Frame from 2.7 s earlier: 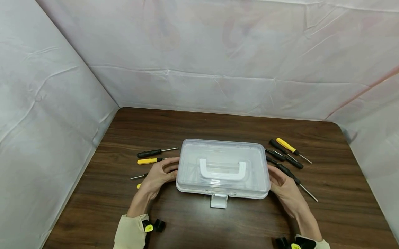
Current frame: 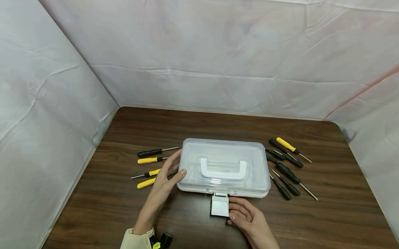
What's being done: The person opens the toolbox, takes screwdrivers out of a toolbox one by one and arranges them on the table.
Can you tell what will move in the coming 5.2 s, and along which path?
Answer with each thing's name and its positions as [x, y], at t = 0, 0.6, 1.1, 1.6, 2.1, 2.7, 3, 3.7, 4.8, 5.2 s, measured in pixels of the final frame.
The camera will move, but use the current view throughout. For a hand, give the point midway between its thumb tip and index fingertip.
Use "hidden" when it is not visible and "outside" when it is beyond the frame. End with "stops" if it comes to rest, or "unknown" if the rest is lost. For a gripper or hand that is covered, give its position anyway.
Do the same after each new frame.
right hand: [228, 208] [228, 201] [226, 197] [227, 194] [225, 194] [231, 197] [231, 197] [228, 197] [231, 203] [237, 200]

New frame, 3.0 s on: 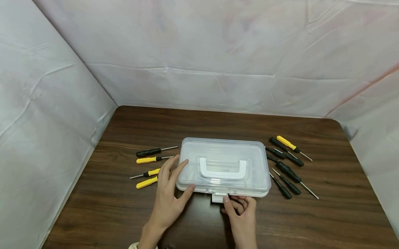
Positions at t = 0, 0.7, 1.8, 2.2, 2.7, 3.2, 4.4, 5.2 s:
clear plastic toolbox with white handle: [224, 167] [224, 167] [224, 167] [224, 167] [224, 166] [224, 166] [223, 156] [219, 141]
left hand: [189, 174] [215, 190] [216, 188] [216, 187] [216, 187] [216, 187] [215, 174] [208, 156]
right hand: [231, 197] [228, 197] [231, 203] [236, 201] [226, 191] [226, 193] [225, 178] [219, 160]

